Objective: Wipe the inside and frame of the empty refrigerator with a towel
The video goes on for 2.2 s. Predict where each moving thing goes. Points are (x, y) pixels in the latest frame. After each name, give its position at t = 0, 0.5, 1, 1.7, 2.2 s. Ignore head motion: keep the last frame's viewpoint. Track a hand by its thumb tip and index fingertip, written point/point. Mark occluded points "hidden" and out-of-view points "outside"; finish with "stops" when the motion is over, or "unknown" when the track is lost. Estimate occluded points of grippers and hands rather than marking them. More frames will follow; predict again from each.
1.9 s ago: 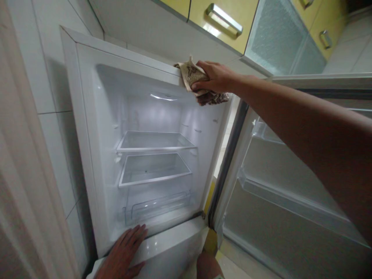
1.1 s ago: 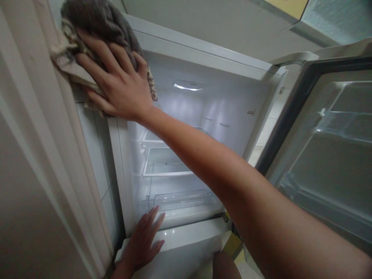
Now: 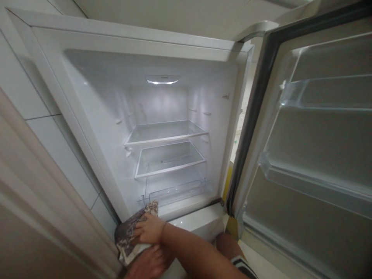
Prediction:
brown and cream patterned towel: (135, 232) (193, 213) (184, 215) (194, 212) (172, 218)
left hand: (163, 262)/(173, 261) (145, 236)/(151, 226) (145, 234)/(152, 216) stops
right hand: (134, 239)/(132, 243) (192, 229)/(187, 216) (177, 236)/(173, 221) (192, 229)/(186, 216) (165, 242)/(163, 225)

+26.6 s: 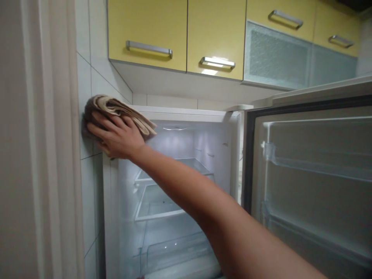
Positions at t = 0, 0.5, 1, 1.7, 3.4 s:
brown and cream patterned towel: (115, 118) (180, 110) (142, 112) (113, 145) outside
right hand: (98, 138)/(89, 127) (165, 109)/(175, 104) (116, 110)/(129, 100) (86, 173)/(88, 158) outside

